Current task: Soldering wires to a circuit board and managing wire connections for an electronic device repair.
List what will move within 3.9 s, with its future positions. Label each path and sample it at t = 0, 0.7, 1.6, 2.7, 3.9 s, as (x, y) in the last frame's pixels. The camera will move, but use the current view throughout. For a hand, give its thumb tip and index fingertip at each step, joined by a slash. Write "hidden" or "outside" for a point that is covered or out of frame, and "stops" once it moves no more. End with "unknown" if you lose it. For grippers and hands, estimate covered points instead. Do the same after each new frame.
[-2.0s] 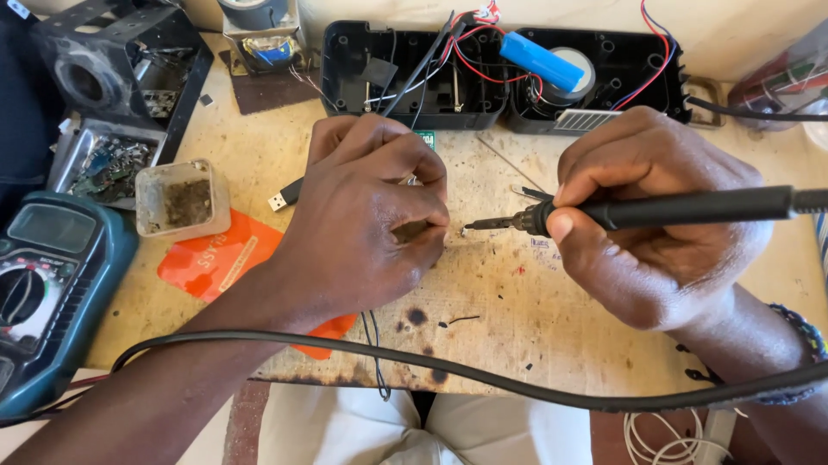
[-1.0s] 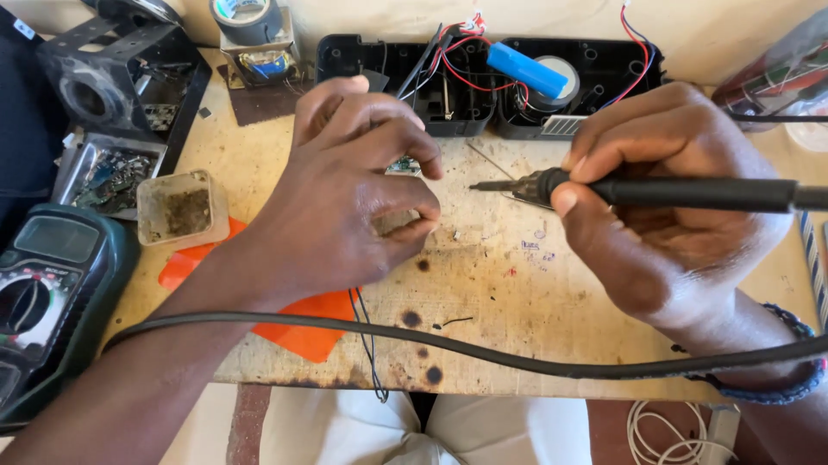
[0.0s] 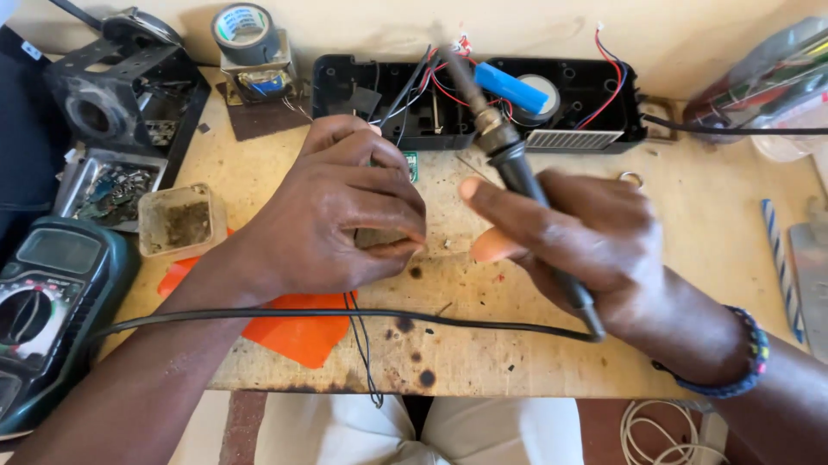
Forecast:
black soldering iron: (520, 181) (473, 218) (478, 218) (631, 176) (575, 171)
left hand: (426, 240)/(422, 244) (424, 258)/(428, 257) (429, 267)/(423, 273) (411, 233)/(406, 253) (416, 241)/(422, 251)
right hand: (477, 250)/(477, 197) (448, 243)/(445, 231) (457, 238)/(448, 226) (562, 172)/(570, 151) (526, 172)/(526, 187)

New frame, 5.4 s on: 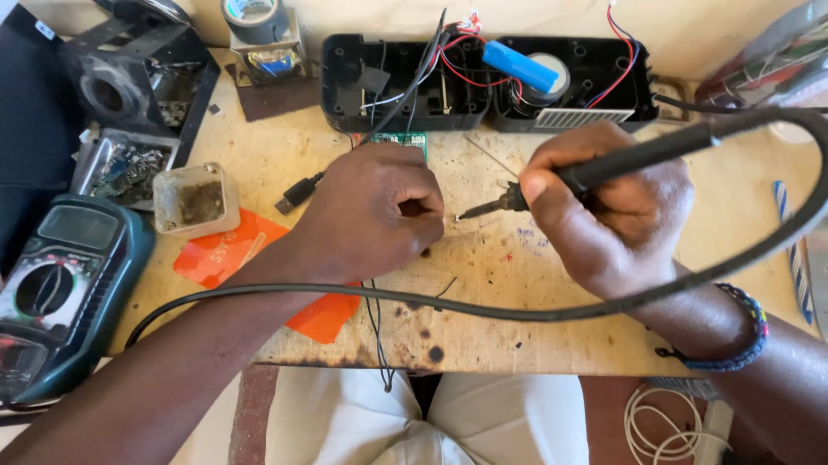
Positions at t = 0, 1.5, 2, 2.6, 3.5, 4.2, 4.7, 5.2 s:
black soldering iron: (589, 174) (585, 184) (580, 187) (577, 188) (577, 185) (574, 185) (601, 188) (571, 188)
right hand: (534, 176)/(526, 187) (530, 182)/(521, 188) (527, 183)/(517, 194) (524, 185)/(516, 194) (525, 181)/(517, 191) (521, 181)/(515, 192) (543, 180)/(538, 179) (526, 200)/(524, 150)

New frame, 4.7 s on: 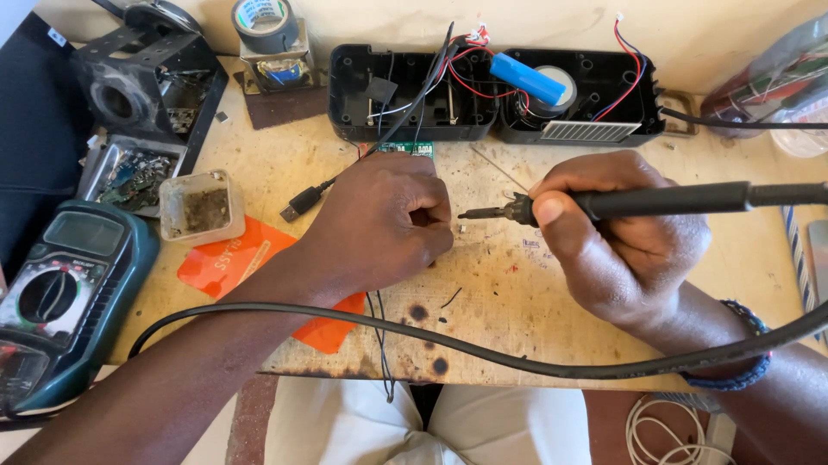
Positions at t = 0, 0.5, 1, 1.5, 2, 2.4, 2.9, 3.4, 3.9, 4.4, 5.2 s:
black soldering iron: (608, 204) (578, 204) (532, 181) (520, 175) (550, 161) (556, 153) (613, 122) outside (97, 140) (83, 152) (83, 152)
cut black USB cable: (389, 133) (389, 133) (389, 133) (389, 133) (389, 133) (389, 133) (389, 133) (389, 133) (389, 133) (389, 133) (335, 177)
left hand: (437, 232)/(432, 234) (440, 237)/(435, 235) (447, 220)/(433, 227) (441, 221)/(438, 222) (469, 207)/(465, 186) (438, 187)/(438, 191) (380, 99)/(377, 102) (464, 207)/(423, 232) (360, 131)/(354, 149) (281, 91)/(292, 80) outside
right hand: (550, 195)/(544, 193) (534, 215)/(532, 165) (495, 202)/(493, 196) (476, 216)/(480, 189) (478, 207)/(502, 174) (490, 193)/(507, 163) (558, 164)/(567, 135) outside (96, 147)/(86, 106) (406, 87)/(378, 59) (362, 128)/(366, 127)

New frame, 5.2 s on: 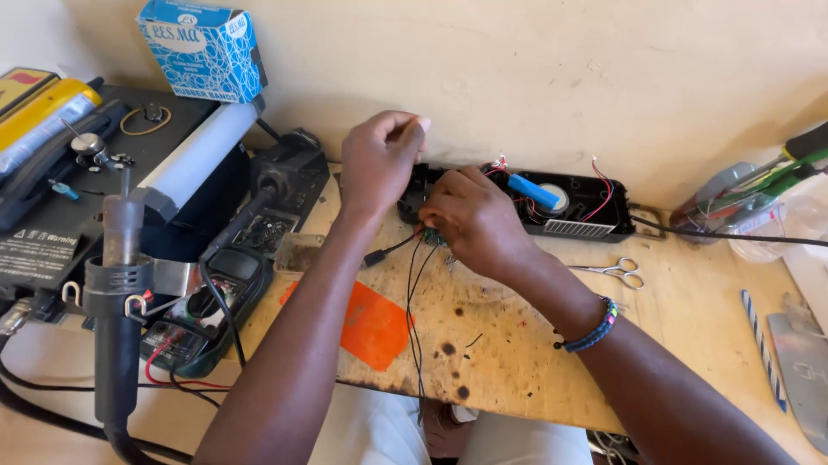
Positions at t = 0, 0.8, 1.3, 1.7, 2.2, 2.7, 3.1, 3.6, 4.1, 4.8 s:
cut black USB cable: (408, 240) (425, 215) (425, 215) (433, 208) (450, 207) (454, 205) (450, 199) (446, 211) (446, 210) (454, 199)
left hand: (421, 128)/(426, 127) (454, 226)/(458, 186) (463, 223)/(459, 196) (461, 214)/(465, 193) (456, 204)/(459, 191) (458, 206)/(463, 194) (436, 199)/(444, 192) (445, 207)/(451, 196) (457, 204)/(461, 194) (438, 194)/(448, 181)
right hand: (419, 215)/(422, 215) (474, 173)/(467, 172) (450, 183)/(459, 161) (472, 172)/(468, 177) (479, 182)/(463, 177) (484, 179)/(479, 195) (562, 154)/(555, 156) (468, 180)/(460, 191) (485, 182)/(473, 190) (498, 172)/(499, 177)

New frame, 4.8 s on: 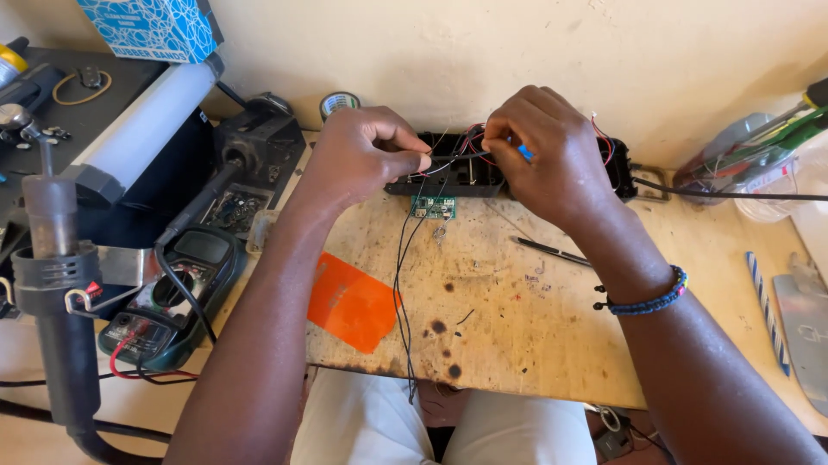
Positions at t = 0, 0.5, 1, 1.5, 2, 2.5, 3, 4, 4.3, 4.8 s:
cut black USB cable: (437, 167) (435, 168) (448, 164) (457, 159) (453, 158) (454, 152) (441, 130) (463, 124) (470, 121) (461, 134)
left hand: (421, 162)/(430, 146) (430, 165)/(435, 156) (439, 165)/(441, 150) (453, 163)/(450, 145) (442, 151)/(449, 142) (439, 137)/(448, 136) (427, 124)/(432, 123) (440, 146)/(442, 144) (451, 143)/(444, 148) (442, 144)/(439, 149)
right hand: (486, 134)/(487, 140) (441, 149)/(445, 135) (455, 139)/(458, 147) (451, 143)/(455, 145) (451, 137)/(455, 136) (450, 143)/(454, 148) (464, 128)/(455, 129) (454, 139)/(451, 142) (442, 137)/(455, 152) (441, 149)/(445, 168)

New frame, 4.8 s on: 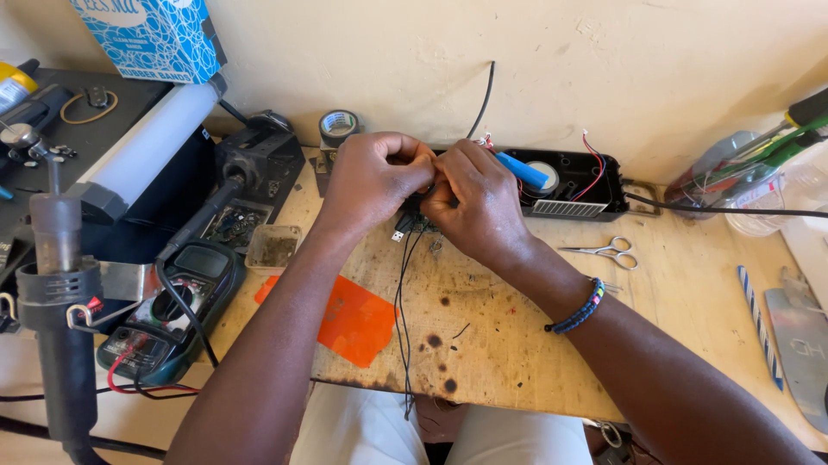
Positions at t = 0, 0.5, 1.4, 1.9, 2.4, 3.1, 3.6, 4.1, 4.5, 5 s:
cut black USB cable: (455, 150) (405, 141) (438, 166) (445, 139) (450, 139) (429, 132) (412, 131) (420, 132) (389, 129) (398, 132)
left hand: (437, 160)/(435, 165) (390, 129)/(394, 127) (420, 155)/(428, 155) (419, 153)/(423, 158) (429, 147)/(435, 142) (445, 157)/(447, 149) (433, 150)/(433, 144) (445, 147)/(445, 158) (419, 133)/(420, 132) (429, 137)/(431, 139)
right hand: (437, 165)/(440, 183) (439, 175)/(436, 182) (409, 194)/(430, 153) (409, 171)/(428, 157) (449, 149)/(452, 159) (458, 144)/(459, 148) (450, 152)/(456, 151) (464, 141)/(466, 148) (457, 142)/(447, 155) (442, 144)/(447, 152)

